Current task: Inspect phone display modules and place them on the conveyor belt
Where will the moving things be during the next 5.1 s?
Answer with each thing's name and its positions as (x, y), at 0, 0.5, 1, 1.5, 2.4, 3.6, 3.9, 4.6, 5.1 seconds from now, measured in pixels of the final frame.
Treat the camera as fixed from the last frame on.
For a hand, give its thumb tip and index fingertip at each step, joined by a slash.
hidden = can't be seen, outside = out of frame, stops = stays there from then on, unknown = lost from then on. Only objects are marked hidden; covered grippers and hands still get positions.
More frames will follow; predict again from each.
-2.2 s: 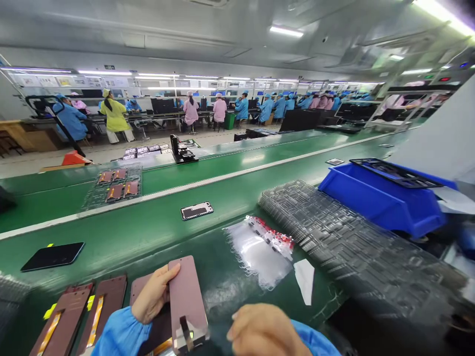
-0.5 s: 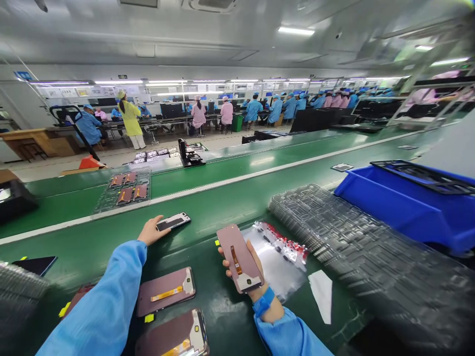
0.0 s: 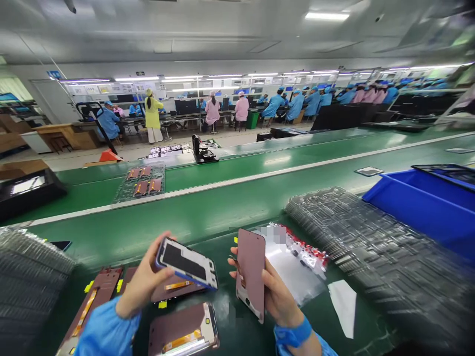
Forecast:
phone display module with pink backing: (251, 272) (223, 290) (213, 309) (209, 312) (208, 309) (211, 304) (209, 298) (206, 272) (216, 262)
blue phone frame: (187, 264) (194, 309) (186, 301) (183, 305) (184, 301) (205, 297) (205, 294) (203, 272) (214, 262)
left hand: (174, 265)/(167, 233) (188, 340)/(194, 270) (206, 352)/(205, 273) (211, 355)/(207, 273) (215, 351)/(207, 275) outside/(203, 276) (205, 341)/(202, 270) (186, 268)/(209, 276) (215, 305)/(210, 325)
right hand: (263, 270)/(245, 247) (239, 332)/(228, 286) (223, 348)/(213, 301) (222, 354)/(211, 305) (220, 352)/(210, 305) (216, 355)/(207, 308) (223, 333)/(205, 297) (235, 299)/(222, 290) (240, 294)/(229, 281)

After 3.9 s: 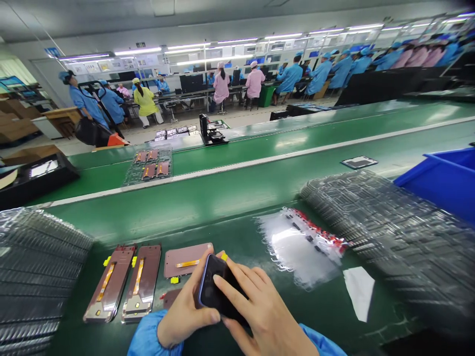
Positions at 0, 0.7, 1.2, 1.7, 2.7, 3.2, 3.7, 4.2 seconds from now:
phone display module with pink backing: (223, 290) (217, 259) (228, 247) (229, 248) (180, 206) (153, 216) stops
blue phone frame: (220, 290) (217, 260) (228, 248) (229, 249) (180, 207) (153, 217) stops
phone display module with pink backing: (111, 283) (111, 283) (111, 283) (111, 283) (111, 283) (107, 285) (174, 298) (234, 306)
left hand: (215, 319)/(211, 252) (195, 251)/(219, 258) (224, 285)/(219, 302) (223, 288)/(218, 305) (173, 195)/(172, 193) (152, 270)/(134, 276) (187, 273)/(183, 257) (228, 281)/(232, 262)
right hand: (232, 311)/(215, 279) (245, 281)/(231, 272) (251, 277)/(239, 263) (256, 273)/(236, 265) (245, 246)/(242, 241) (241, 259)/(238, 252) (232, 264)/(227, 260) (244, 258)/(237, 256)

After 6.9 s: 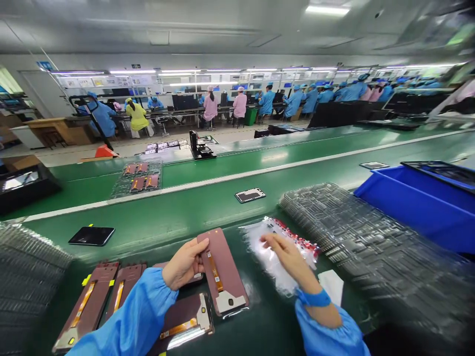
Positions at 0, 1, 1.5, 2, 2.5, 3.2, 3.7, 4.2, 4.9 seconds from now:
phone display module with pink backing: (223, 271) hidden hidden (254, 256) (219, 278) (213, 300) (211, 304) (212, 305) (213, 308)
blue phone frame: (250, 195) (238, 201) (208, 213) (190, 303) (200, 311) (193, 300) (190, 301) (192, 301) (193, 305)
left hand: (213, 240)/(214, 243) (234, 206)/(228, 198) (203, 205)/(192, 198) (169, 318)/(175, 261) (179, 317)/(191, 265) (196, 327)/(198, 267) (198, 335)/(197, 268) (201, 333)/(198, 269) (202, 349)/(199, 274)

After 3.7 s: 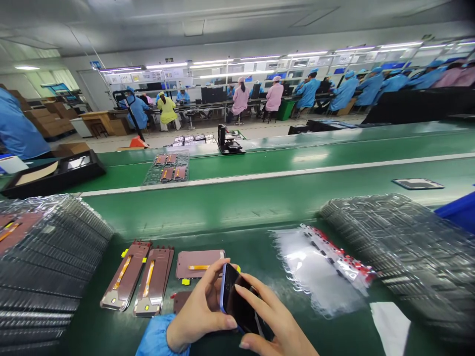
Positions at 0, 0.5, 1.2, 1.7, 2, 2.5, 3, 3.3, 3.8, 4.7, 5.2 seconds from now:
phone display module with pink backing: (243, 302) (244, 301) (252, 301) (250, 294) (234, 282) (245, 254) (250, 253) (251, 253) (246, 252) (143, 221) (143, 221)
blue phone frame: (226, 295) (226, 293) (232, 295) (245, 293) (234, 284) (245, 255) (249, 254) (251, 254) (246, 253) (143, 222) (143, 222)
left hand: (233, 330)/(229, 262) (235, 329)/(230, 264) (236, 345)/(231, 268) (227, 312)/(229, 260) (209, 247)/(216, 251) (224, 272)/(236, 275) (240, 295)/(230, 311) (236, 291)/(228, 311) (235, 295)/(235, 306) (167, 224)/(164, 228) (158, 272)/(145, 276)
right hand: (243, 341)/(239, 287) (243, 345)/(237, 289) (246, 345)/(237, 294) (237, 348)/(238, 287) (258, 296)/(241, 284) (263, 290)/(247, 282) (267, 293)/(250, 282) (270, 289)/(250, 284) (260, 289)/(246, 285) (248, 266)/(245, 261) (246, 272)/(242, 267)

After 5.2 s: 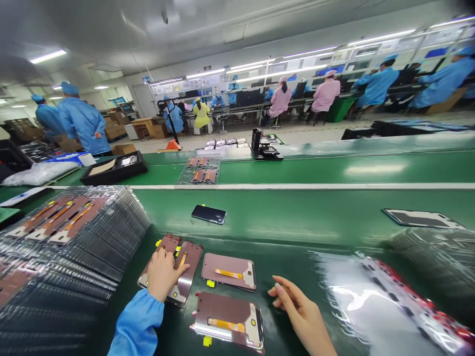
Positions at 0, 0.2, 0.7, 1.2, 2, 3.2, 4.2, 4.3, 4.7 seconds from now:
phone display module with pink backing: (161, 259) (158, 261) (169, 275) (259, 324) (312, 345) (295, 291) (384, 284) (392, 281) (403, 272)
blue phone frame: (423, 220) (423, 220) (423, 220) (423, 220) (423, 220) (423, 220) (423, 220) (423, 220) (346, 199)
clear protective film: hidden hidden hidden (264, 313) (284, 328) (414, 324) (410, 309) stops
left hand: (186, 264)/(175, 264) (181, 261)/(174, 262) (174, 263)/(171, 267) (261, 316)/(264, 298) (288, 326)/(294, 315) (262, 246)/(255, 256) unknown

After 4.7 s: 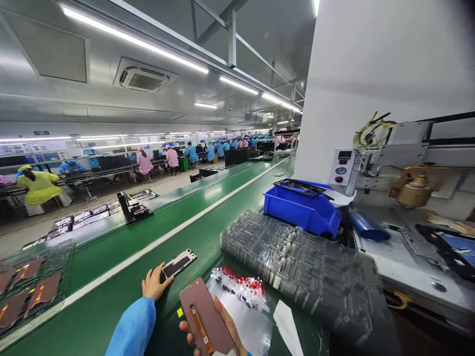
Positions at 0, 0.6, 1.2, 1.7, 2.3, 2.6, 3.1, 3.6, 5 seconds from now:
phone display module with pink backing: (207, 321) (208, 329) outside outside outside outside outside outside outside
blue phone frame: (178, 264) outside hidden hidden hidden hidden hidden hidden outside
left hand: (173, 276)/(165, 264) outside/(61, 343) outside unknown
right hand: (216, 294)/(186, 314) (217, 308)/(197, 308) outside outside outside outside outside unknown

